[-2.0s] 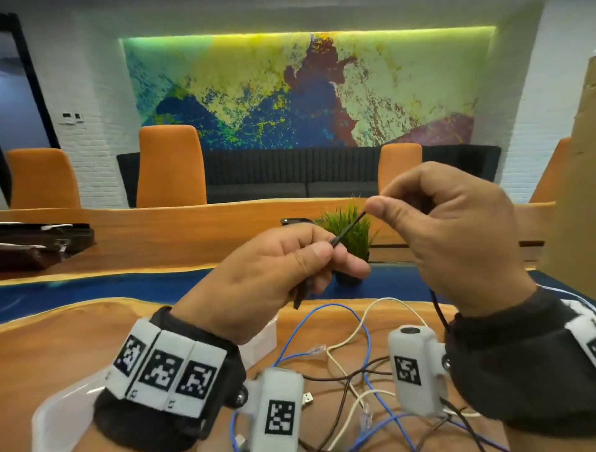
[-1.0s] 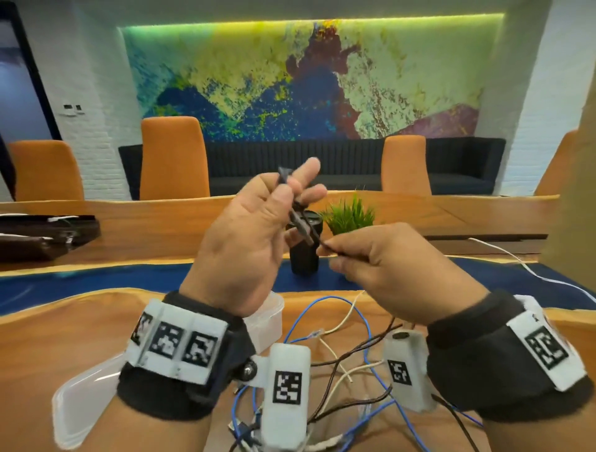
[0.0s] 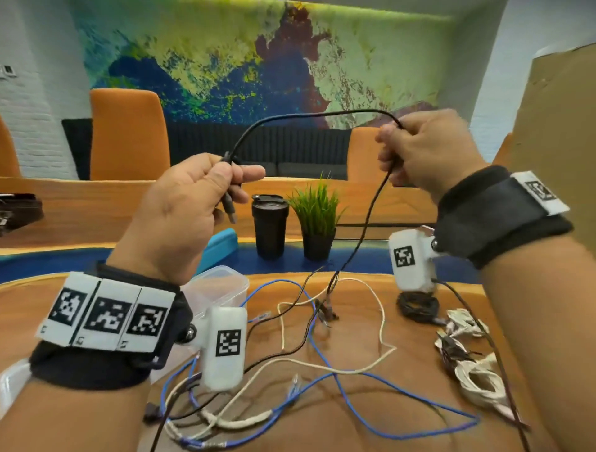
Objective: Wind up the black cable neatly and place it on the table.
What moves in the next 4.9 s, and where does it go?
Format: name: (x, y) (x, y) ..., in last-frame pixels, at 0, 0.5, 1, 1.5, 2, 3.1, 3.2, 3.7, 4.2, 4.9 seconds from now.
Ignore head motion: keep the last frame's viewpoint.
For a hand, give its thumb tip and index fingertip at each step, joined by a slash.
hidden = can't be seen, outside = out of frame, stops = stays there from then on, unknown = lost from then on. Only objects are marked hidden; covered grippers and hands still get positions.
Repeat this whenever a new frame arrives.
black USB cable with grey plugs: (298, 116) (277, 163) (261, 194) (306, 221) (298, 200) (310, 209) (310, 210) (242, 187) (295, 208) (246, 190)
left hand: (227, 165)/(258, 176) (256, 179)/(282, 202) (246, 165)/(265, 169) (298, 235)/(306, 247) (294, 213)/(306, 221) (299, 211)/(287, 198) (305, 216)/(291, 203) (223, 179)/(213, 172) (280, 201)/(272, 194) (235, 184)/(229, 176)
right hand: (386, 124)/(379, 144) (309, 193)/(300, 143) (281, 236)/(267, 237) (334, 178)/(330, 180) (306, 218)/(298, 225) (320, 184)/(306, 189) (318, 184)/(307, 191) (348, 206)/(338, 213) (343, 180)/(328, 175) (365, 188)/(351, 189)

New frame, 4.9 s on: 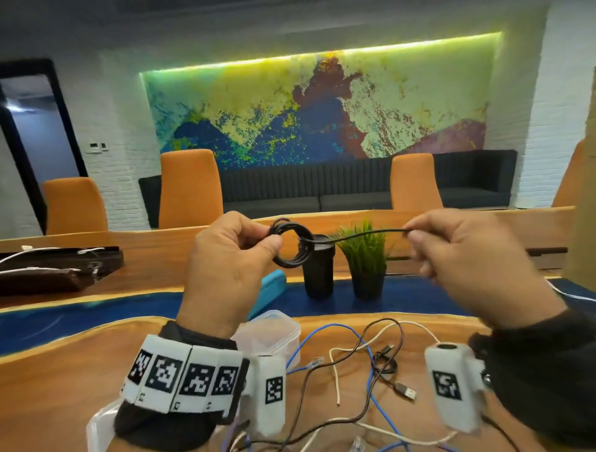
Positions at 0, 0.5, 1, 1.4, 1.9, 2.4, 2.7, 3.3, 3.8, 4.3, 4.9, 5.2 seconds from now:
black USB cable with grey plugs: (292, 243) (308, 252) (338, 247) (346, 252) (329, 239) (297, 234) (342, 264) (318, 261) (333, 287) (336, 281) (355, 269) (356, 288)
left hand: (281, 238)/(275, 232) (289, 253)/(298, 243) (320, 253)/(326, 233) (331, 257)/(337, 237) (315, 234)/(320, 221) (295, 233)/(307, 226) (330, 252)/(340, 248) (323, 248)/(325, 244) (341, 285)/(345, 273) (336, 266)/(340, 257) (347, 256)/(357, 230) (344, 269)/(358, 261)
right hand: (411, 232)/(397, 235) (424, 224)/(417, 224) (392, 227)/(381, 227) (372, 239)/(353, 236) (341, 269)/(327, 253) (351, 290)/(340, 292) (358, 256)/(349, 258) (336, 271)/(327, 259) (343, 255)/(351, 290) (352, 260)/(340, 265) (346, 247)/(340, 265) (338, 256)/(341, 284)

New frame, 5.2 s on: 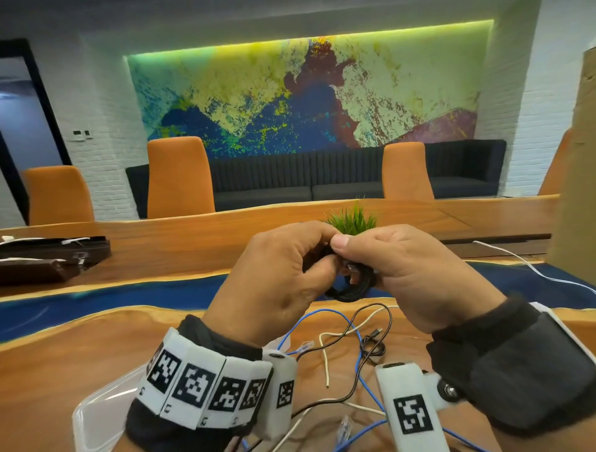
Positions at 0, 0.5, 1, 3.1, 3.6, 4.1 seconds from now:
black USB cable with grey plugs: (348, 275) (337, 246) (355, 249) hidden (511, 381) (511, 381)
small bundled black cable: (373, 347) (373, 347) (373, 347) (368, 336) (449, 360) (571, 396)
left hand: (335, 253)/(350, 245) (321, 238)/(334, 247) (345, 237)/(362, 247) (321, 235)/(327, 241) unknown
right hand: (328, 239)/(332, 268) (350, 235)/(339, 232) (350, 232)/(345, 223) (377, 361)/(379, 354) unknown

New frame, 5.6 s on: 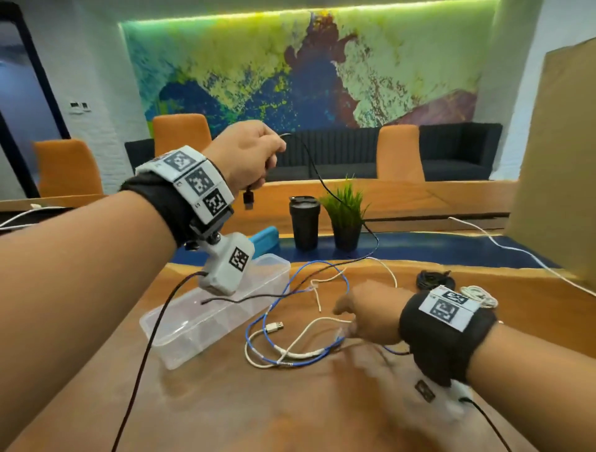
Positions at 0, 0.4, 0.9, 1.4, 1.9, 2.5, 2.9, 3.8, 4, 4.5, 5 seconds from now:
thin black USB cable: (321, 182) (356, 170) (339, 129) (345, 194) (324, 190) (327, 189) (320, 174) (333, 199) (337, 207) (338, 211) (315, 205)
left hand: (278, 139)/(284, 149) (311, 124)/(322, 137) (303, 149)/(319, 153) (348, 201)/(350, 212) (320, 180)/(330, 186) (315, 190)/(318, 197) (317, 183)/(329, 183) (327, 201)/(327, 216) (326, 203)/(336, 222) (327, 185)/(333, 211) (303, 190)/(314, 196)
right hand: (343, 331)/(332, 312) (329, 145)/(328, 120) (368, 111)/(369, 125) (354, 203)/(354, 209) (332, 225)/(326, 229) (347, 182)/(336, 177) (324, 214)/(324, 221) (336, 204)/(331, 210) (344, 191)/(335, 192) (337, 191)/(329, 197) (337, 199)/(327, 194)

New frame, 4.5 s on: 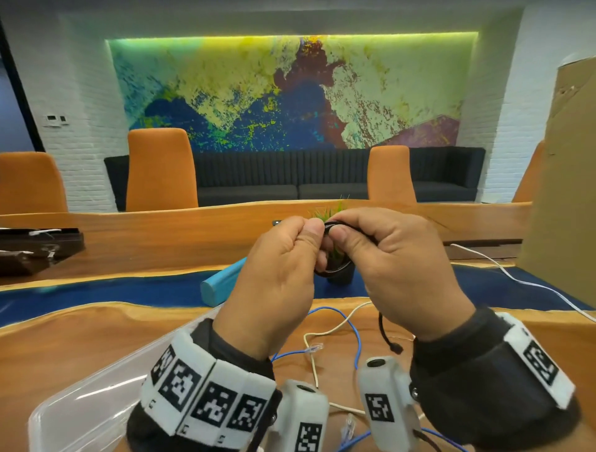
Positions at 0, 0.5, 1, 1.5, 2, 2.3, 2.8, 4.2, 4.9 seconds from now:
thin black USB cable: (333, 248) (301, 239) (270, 227) (256, 219) (318, 246) (321, 248) (317, 236) (311, 228) (318, 224)
left hand: (320, 216)/(328, 253) (285, 221)/(301, 230) (254, 207)/(271, 214) (240, 201)/(258, 208) (299, 228)/(321, 234) (302, 230)/(321, 229) (296, 213)/(315, 212) (288, 223)/(313, 227) (304, 223)/(325, 216)
right hand: (336, 226)/(323, 233) (335, 236)/(320, 229) (334, 228)/(306, 245) (315, 285)/(306, 286) (365, 209)/(352, 208) (355, 216)/(338, 218) (305, 245)/(302, 250) (371, 237)/(364, 243) (347, 222)/(335, 220)

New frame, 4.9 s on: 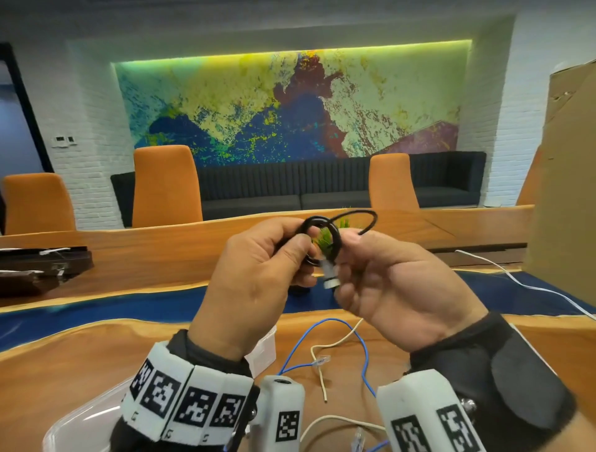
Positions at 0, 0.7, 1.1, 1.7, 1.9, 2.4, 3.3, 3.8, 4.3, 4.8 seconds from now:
thin black USB cable: (319, 240) (282, 231) (329, 261) (316, 258) (320, 254) (326, 261) (330, 274) (330, 269) stops
left hand: (306, 240)/(325, 233) (264, 224)/(284, 231) (312, 247)/(329, 260) (308, 249)/(324, 266) (313, 249)/(325, 259) (321, 253)/(326, 269) (320, 260)/(321, 231) (322, 253)/(327, 252) (317, 257)/(330, 250) (313, 255)/(328, 249)
right hand: (346, 238)/(335, 235) (317, 307)/(316, 313) (338, 259)/(332, 262) (321, 259)/(318, 257) (335, 252)/(332, 244) (330, 270)/(332, 269) (330, 261)/(323, 264) (348, 244)/(325, 248) (336, 270)/(330, 254) (339, 272)/(323, 252)

